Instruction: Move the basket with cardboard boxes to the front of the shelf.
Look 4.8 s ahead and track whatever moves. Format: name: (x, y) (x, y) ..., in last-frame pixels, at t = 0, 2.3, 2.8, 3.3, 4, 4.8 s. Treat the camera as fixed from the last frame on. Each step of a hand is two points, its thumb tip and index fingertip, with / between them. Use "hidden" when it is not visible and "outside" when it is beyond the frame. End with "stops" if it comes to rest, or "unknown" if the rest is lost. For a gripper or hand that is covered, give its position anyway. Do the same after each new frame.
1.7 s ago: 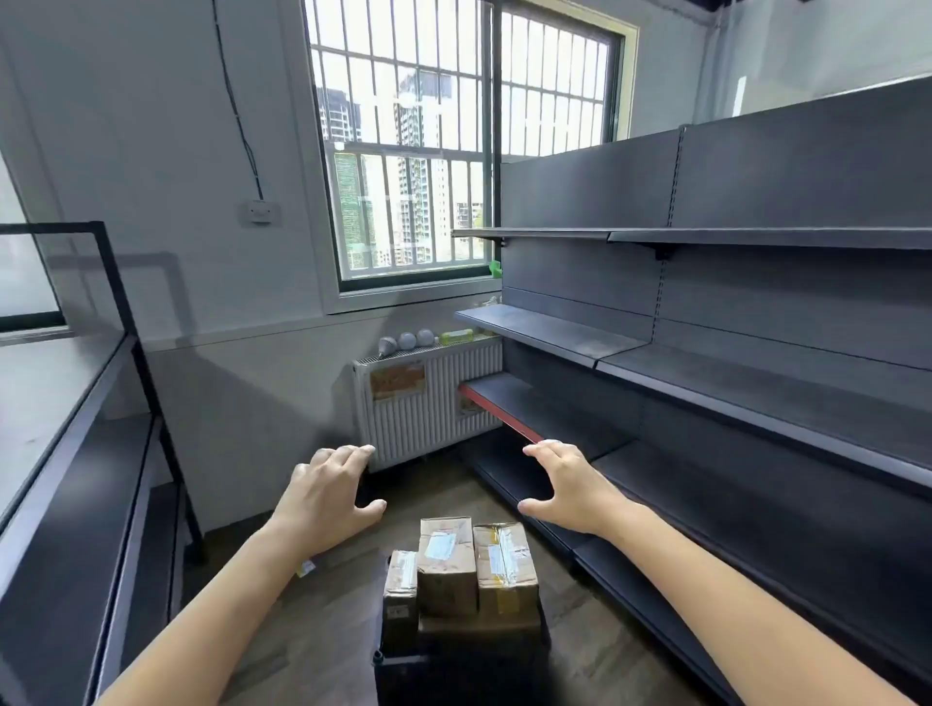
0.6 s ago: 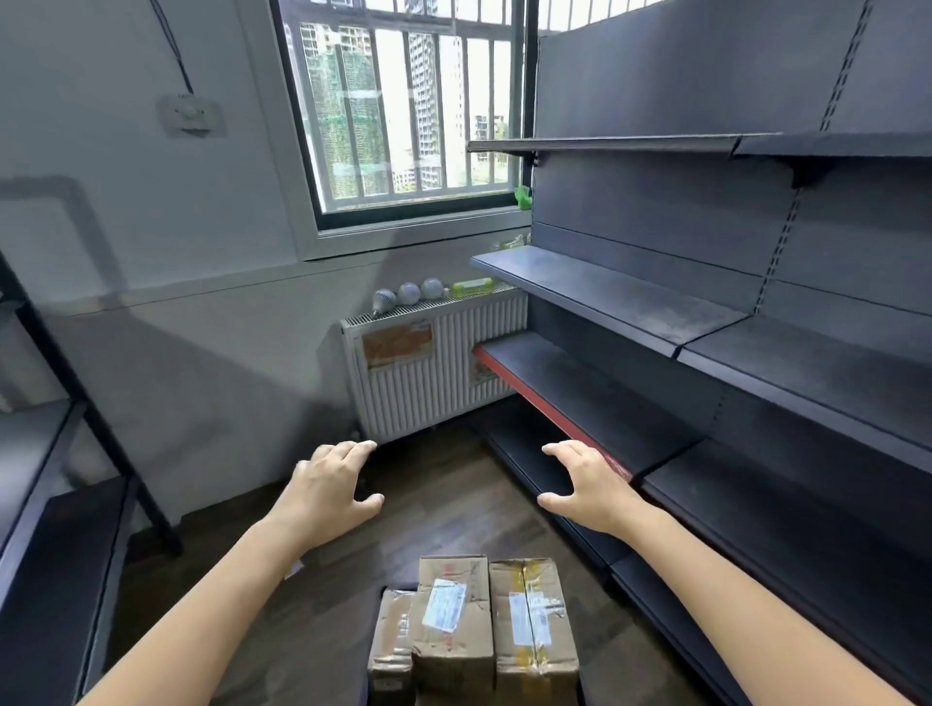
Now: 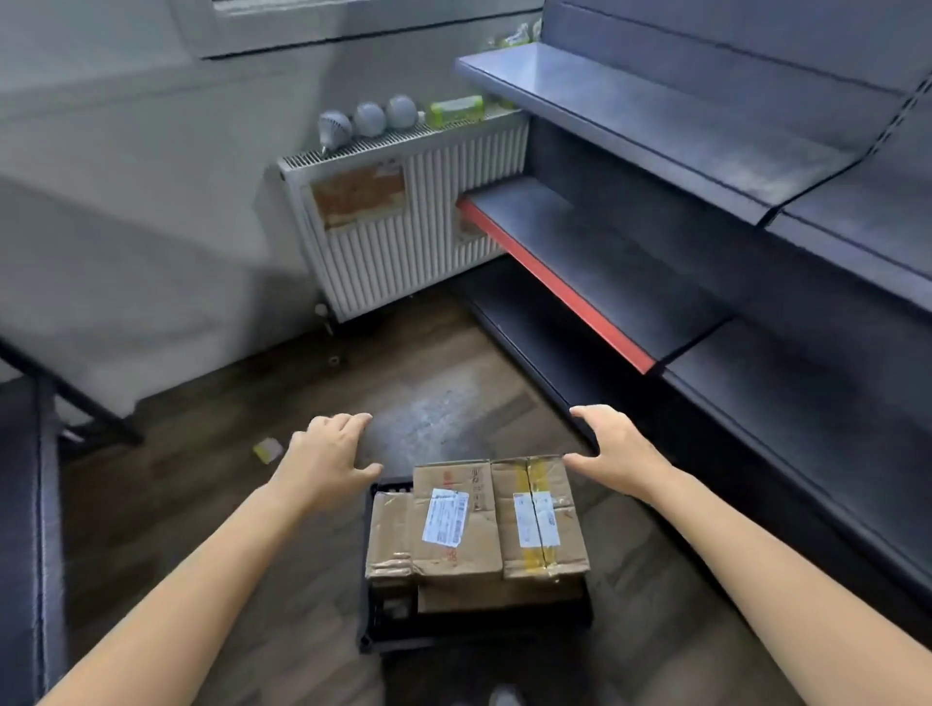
black plastic basket: (475, 590) (467, 643) (471, 621) (470, 614) (466, 612) (468, 500)
cardboard box with red print and tilted label: (454, 520) (420, 509) (442, 494) (440, 487) (436, 478) (432, 304)
cardboard box with yellow tape: (539, 517) (562, 507) (559, 500) (559, 501) (556, 494) (614, 323)
left hand: (384, 456)/(368, 406) (359, 638)/(340, 628) (367, 628)/(362, 584) (374, 615)/(358, 573) (364, 610)/(368, 578) (293, 484)/(312, 436)

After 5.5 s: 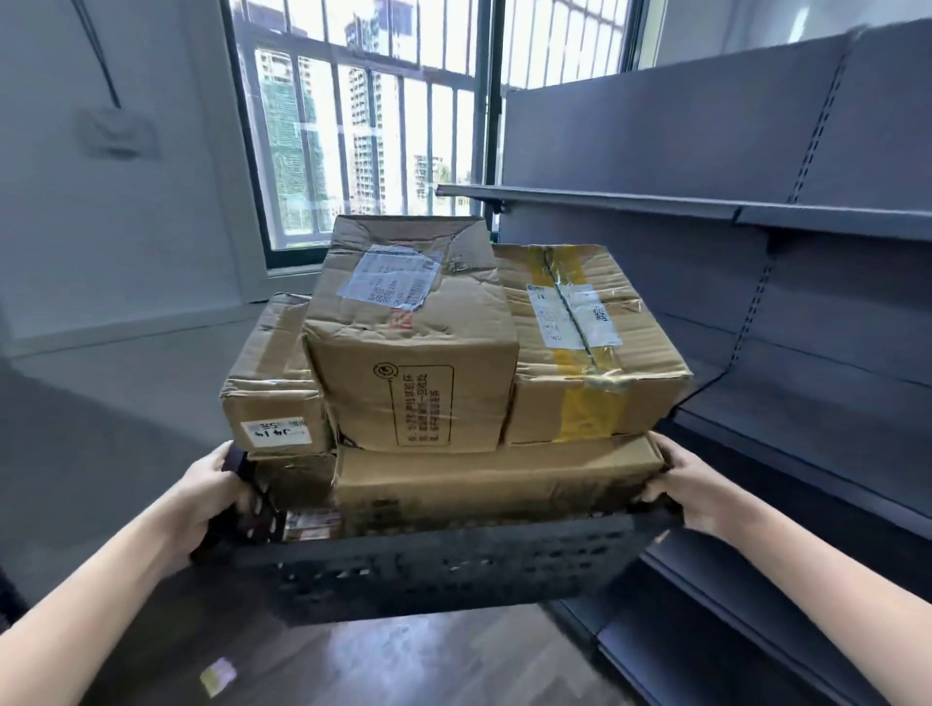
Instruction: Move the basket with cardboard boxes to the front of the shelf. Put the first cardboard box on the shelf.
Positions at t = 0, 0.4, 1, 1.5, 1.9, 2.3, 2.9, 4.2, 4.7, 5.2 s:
black plastic basket: (451, 546) (446, 507) (443, 412) (391, 359) (388, 350) (417, 355) (473, 459) (474, 564) (480, 549) (480, 549)
cardboard box with red print and tilted label: (412, 328) (417, 340) (433, 327) (437, 311) (464, 321) (493, 345) (513, 450) (500, 552) stops
cardboard box with yellow tape: (585, 339) (577, 347) (556, 343) (547, 340) (567, 364) (588, 395) (589, 500) (560, 613) stops
left hand: (233, 514)/(271, 463) (264, 478)/(299, 434) (321, 414)/(343, 395) (348, 366)/(369, 354) (385, 367)/(409, 356) (412, 390)/(437, 380) (437, 475)/(457, 469) (434, 562)/(448, 554) (438, 555)/(446, 532) (446, 507)/(465, 494)
right hand: (646, 505)/(614, 439) (627, 489)/(603, 431) (586, 450)/(577, 408) (542, 441)/(543, 404) (531, 470)/(547, 432) (553, 516)/(576, 475) (567, 613)/(592, 597) outside/(543, 702) outside (528, 610)/(572, 600)

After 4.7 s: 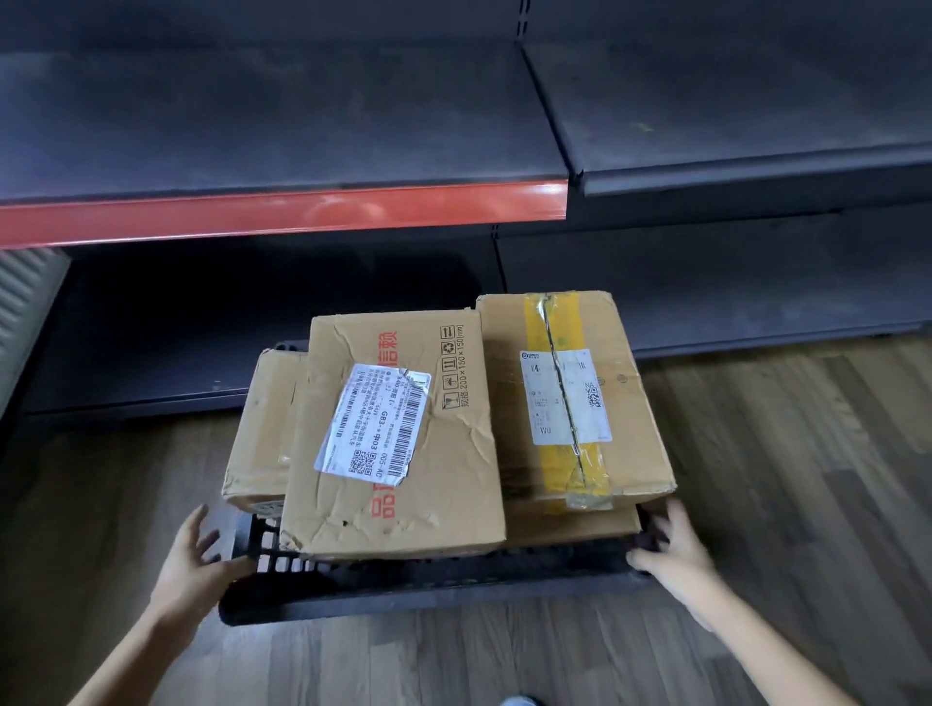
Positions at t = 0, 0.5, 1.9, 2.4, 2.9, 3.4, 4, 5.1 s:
cardboard box with red print and tilted label: (393, 432) (393, 432) (359, 232) hidden hidden hidden hidden hidden
left hand: (253, 570)/(211, 507) (138, 558)/(153, 434) (274, 327)/(227, 197) unknown
right hand: (628, 563)/(647, 501) (701, 518)/(708, 375) (429, 341)/(499, 209) unknown

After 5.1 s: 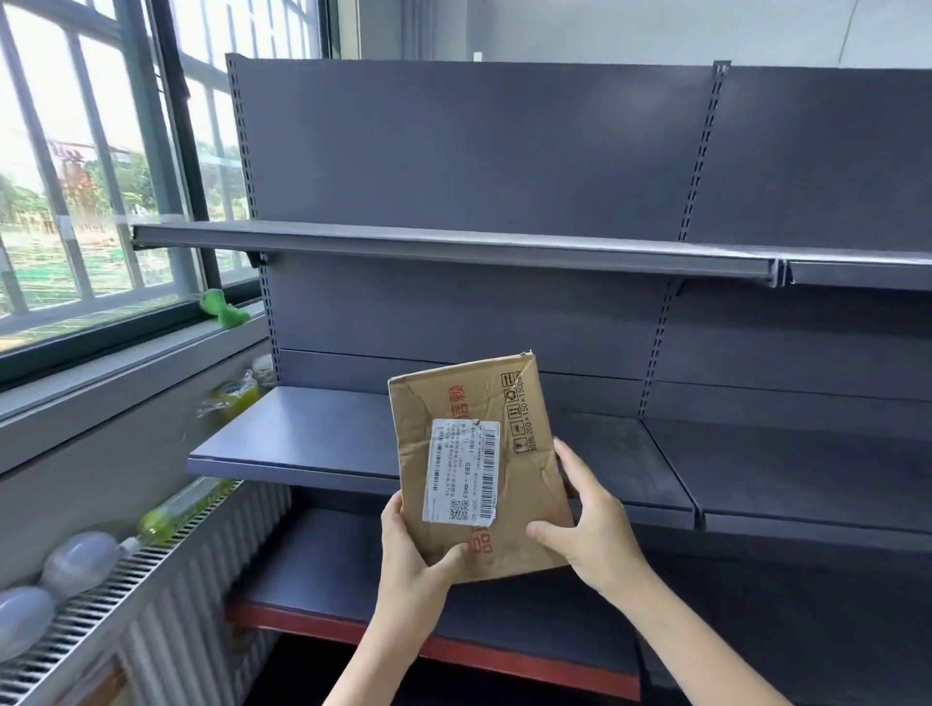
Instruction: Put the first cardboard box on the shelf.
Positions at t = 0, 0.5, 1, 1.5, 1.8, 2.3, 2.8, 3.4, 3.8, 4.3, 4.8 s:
cardboard box with red print and tilted label: (478, 469) (528, 439) (518, 433) (513, 429) (516, 420) (512, 426) (522, 412) (520, 384) stops
left hand: (471, 548)/(423, 485) (525, 515)/(484, 473) (547, 461)/(500, 461) (543, 461)/(514, 448) (496, 445)/(465, 416) (477, 434)/(447, 388) (495, 422)/(469, 391) (493, 393)/(473, 370) (494, 384)/(476, 363) (495, 389)/(459, 360) (478, 475)/(456, 432)
right hand: (525, 530)/(546, 436) (580, 463)/(558, 408) (555, 408)/(525, 390) (548, 403)/(531, 389) (563, 404)/(571, 370) (545, 453)/(577, 405) (550, 437)/(575, 398) (543, 406)/(565, 374) (541, 395)/(564, 367) (538, 400)/(575, 368) (551, 494)/(579, 454)

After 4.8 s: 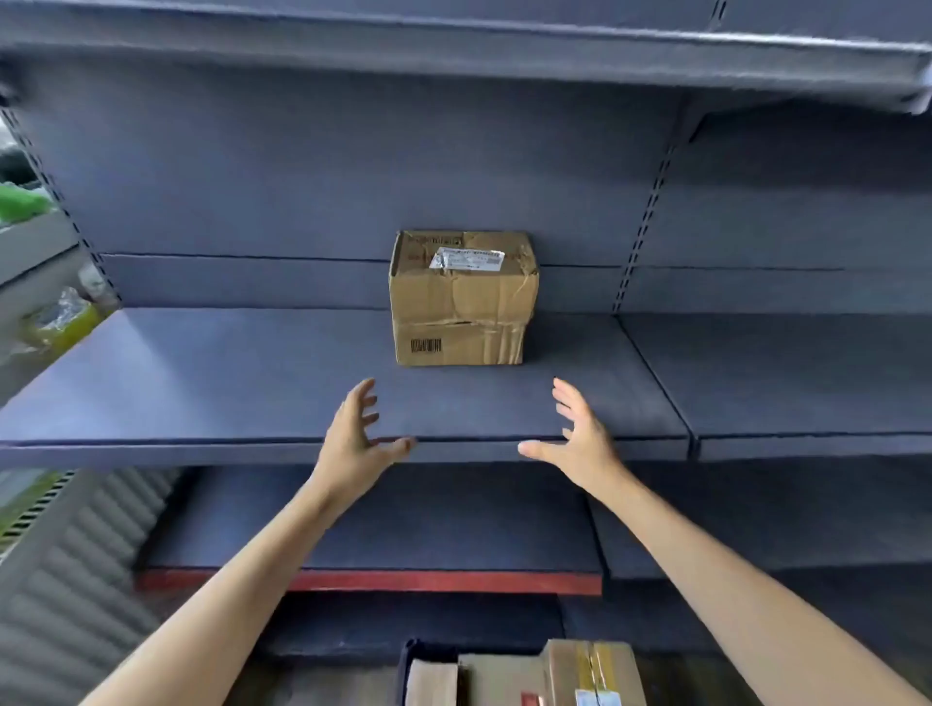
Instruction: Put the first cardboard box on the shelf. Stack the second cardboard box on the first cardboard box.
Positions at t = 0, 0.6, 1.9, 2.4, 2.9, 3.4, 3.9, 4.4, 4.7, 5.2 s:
cardboard box with yellow tape: (594, 678) (594, 678) hidden hidden hidden (502, 518) (492, 469) (508, 455) (505, 469) (488, 463)
left hand: (414, 440)/(376, 378) outside/(445, 673) unknown
right hand: (516, 449)/(550, 387) outside/(620, 668) unknown

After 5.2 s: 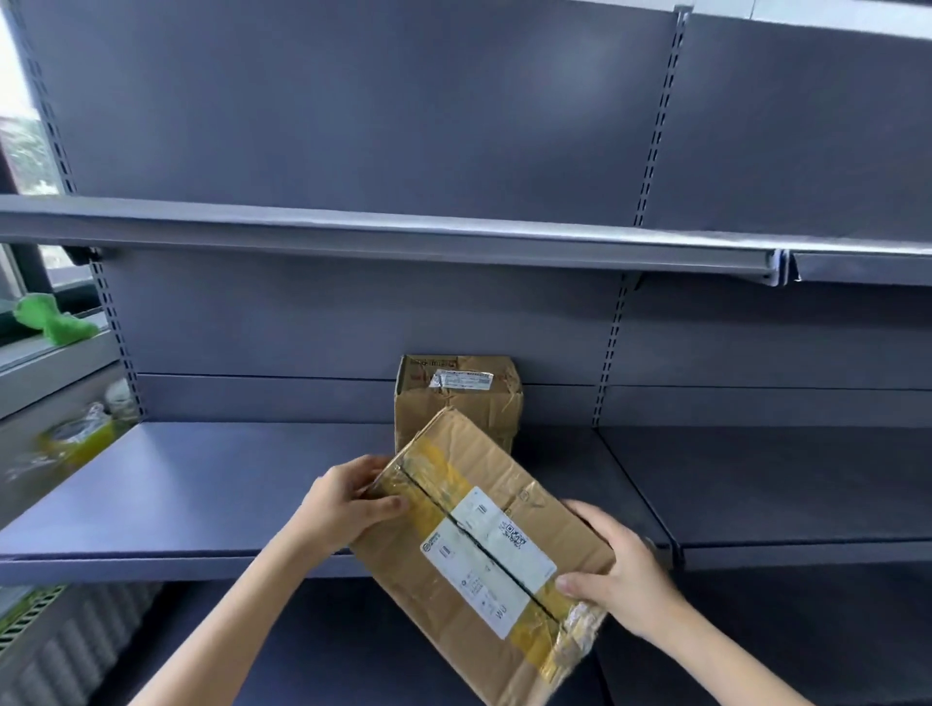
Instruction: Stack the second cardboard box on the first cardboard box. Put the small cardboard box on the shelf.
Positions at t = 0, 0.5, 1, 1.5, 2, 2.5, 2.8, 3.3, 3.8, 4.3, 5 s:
cardboard box with yellow tape: (484, 556) (470, 521) (443, 510) (471, 476) (469, 339) (465, 346) (462, 346) (462, 347) (462, 347) hidden hidden
left hand: (409, 502)/(404, 466) (385, 515)/(381, 490) (355, 527)/(349, 508) (386, 478)/(375, 465) (406, 315)/(394, 322) (428, 359)/(406, 336) (426, 359)/(403, 337) (421, 409)/(375, 372) (419, 616)/(401, 559) outside outside
right hand: (557, 592)/(552, 510) (538, 496)/(575, 437) (530, 529)/(539, 500) (541, 516)/(556, 481) (527, 331)/(539, 333) (508, 362)/(535, 340) (506, 361)/(527, 341) (522, 412)/(553, 386) (555, 620)/(582, 581) outside outside

